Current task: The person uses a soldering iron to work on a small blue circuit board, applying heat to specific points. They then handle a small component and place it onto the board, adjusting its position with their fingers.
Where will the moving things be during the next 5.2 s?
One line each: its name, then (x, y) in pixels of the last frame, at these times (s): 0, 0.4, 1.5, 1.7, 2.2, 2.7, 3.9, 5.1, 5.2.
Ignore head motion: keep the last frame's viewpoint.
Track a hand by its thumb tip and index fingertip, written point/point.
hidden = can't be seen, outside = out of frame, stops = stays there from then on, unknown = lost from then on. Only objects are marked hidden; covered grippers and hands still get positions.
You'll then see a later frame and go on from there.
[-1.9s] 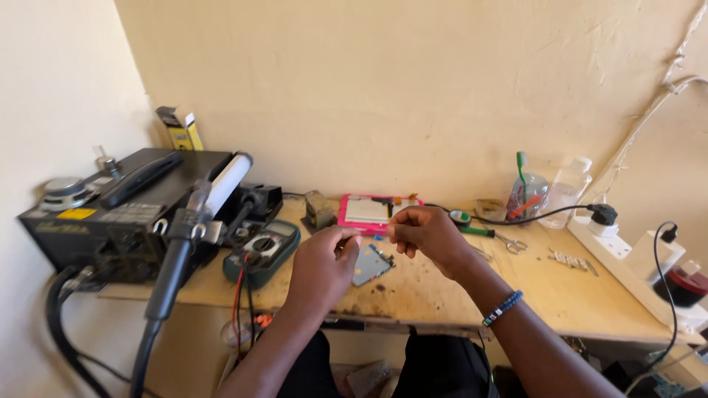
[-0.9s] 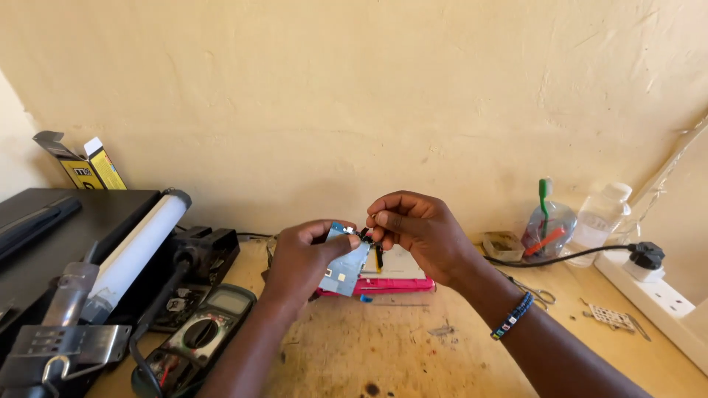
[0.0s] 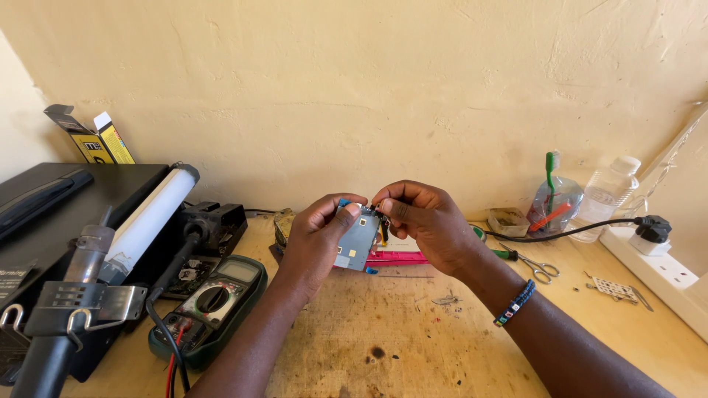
left hand: (356, 208)/(366, 200) (371, 218)/(384, 204) (366, 214)/(369, 207) (368, 216)/(372, 208) (369, 219)/(375, 213) (354, 220)/(362, 203) (357, 212)/(368, 205) (359, 204)/(372, 204) (361, 205)/(371, 205)
right hand: (381, 205)/(375, 200) (382, 206)/(376, 200) (376, 212)/(373, 210) (374, 216)/(373, 216) (372, 220)/(375, 221) (381, 216)/(383, 219) (385, 209)/(380, 216) stops

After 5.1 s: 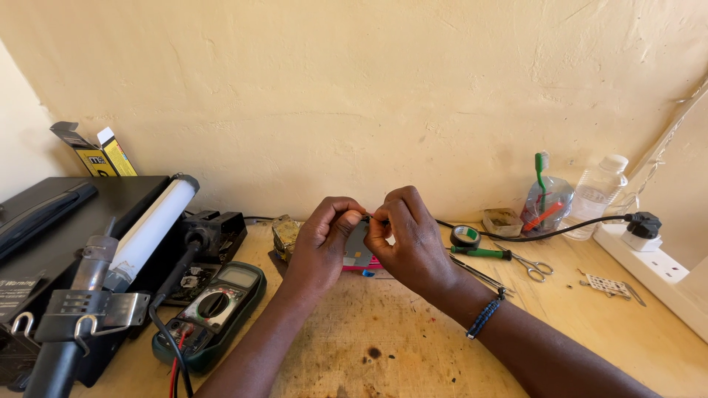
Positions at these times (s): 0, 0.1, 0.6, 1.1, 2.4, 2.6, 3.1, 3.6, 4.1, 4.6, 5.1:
small blue circuit board: (357, 244) (357, 245) (356, 249) (355, 254) (357, 253) (358, 258) (362, 275) (346, 305) (354, 315) (357, 295) (353, 262)
small thin wire component: (371, 216) (370, 216) hidden hidden (366, 214) (368, 217) (380, 227) (384, 248) (388, 258) (390, 249) (369, 231)
left hand: (354, 210)/(366, 209) (356, 211)/(365, 210) (355, 216)/(362, 211) (358, 220)/(359, 213) (359, 217)/(359, 210) (365, 222)/(366, 215) (384, 236)/(386, 225) (375, 277)/(377, 267) (385, 289)/(390, 275) (385, 263)/(387, 251) (367, 235)/(366, 225)
right hand: (381, 216)/(378, 222) (381, 216)/(378, 222) (376, 219)/(374, 227) (365, 219)/(371, 231) (372, 212)/(367, 213) (377, 219)/(369, 213) (386, 218)/(375, 213) (386, 224)/(376, 219) (386, 228)/(376, 222) (391, 233)/(385, 232) (371, 237)/(372, 235)

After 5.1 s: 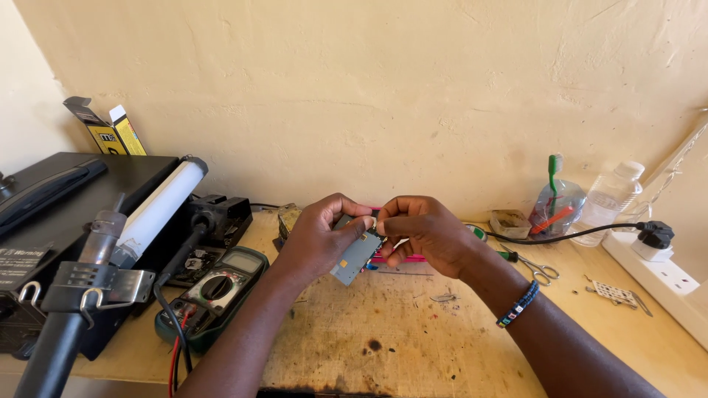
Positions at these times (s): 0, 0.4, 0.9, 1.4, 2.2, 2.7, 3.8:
small blue circuit board: (356, 253) (358, 255) (358, 255) (359, 256) (358, 256) (350, 255) (359, 273)
small thin wire component: (374, 223) (374, 224) (375, 225) (374, 225) (374, 225) (370, 222) (362, 251)
left hand: (372, 227)/(372, 217) (369, 223)/(372, 216) (375, 229)/(377, 222) (374, 227)/(376, 221) (375, 231)/(378, 223) (369, 227)/(371, 217) (359, 249)/(361, 245)
right hand: (375, 230)/(377, 228) (374, 228)/(377, 232) (370, 231)/(378, 234) (370, 231)/(380, 234) (370, 233)/(381, 237) (380, 215)/(379, 223) (170, 255)/(174, 246)

